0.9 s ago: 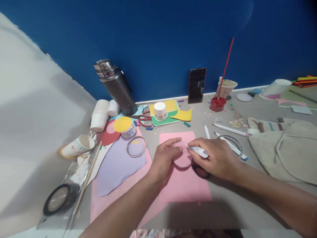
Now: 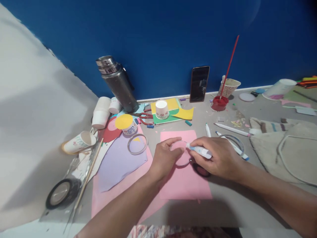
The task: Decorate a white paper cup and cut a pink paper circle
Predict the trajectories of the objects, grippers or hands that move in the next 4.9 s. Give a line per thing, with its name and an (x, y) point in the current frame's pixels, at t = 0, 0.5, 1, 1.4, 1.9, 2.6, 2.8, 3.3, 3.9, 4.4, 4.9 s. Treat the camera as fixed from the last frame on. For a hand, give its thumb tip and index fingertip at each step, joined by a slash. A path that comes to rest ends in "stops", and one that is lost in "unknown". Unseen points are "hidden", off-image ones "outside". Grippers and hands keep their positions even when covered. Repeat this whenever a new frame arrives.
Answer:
pink paper circle: (181, 154) (181, 150) (182, 147) (187, 144) (186, 147) (187, 150) (187, 150) (187, 150) (185, 151) (189, 157) (186, 153)
white glue pen: (201, 151) (206, 128) (201, 140) (204, 137) (202, 140) (202, 142) (202, 141) (202, 142) (204, 137) (193, 137) (195, 133)
left hand: (186, 149)/(183, 138) (188, 146)/(183, 136) (185, 140)/(176, 141) (183, 142)/(180, 144) (186, 141)/(179, 135) (183, 143)/(181, 147) (184, 144)/(182, 145) (183, 144)/(182, 147) (182, 144)/(179, 150) (185, 148)/(186, 156) (181, 144)/(182, 153)
right hand: (191, 150)/(191, 148) (198, 130)/(194, 123) (188, 140)/(189, 142) (192, 135)/(194, 139) (192, 139)/(191, 143) (192, 140)/(190, 145) (192, 141)/(191, 146) (192, 141)/(191, 146) (194, 137)/(189, 138) (190, 145)/(189, 149) (192, 142)/(189, 147)

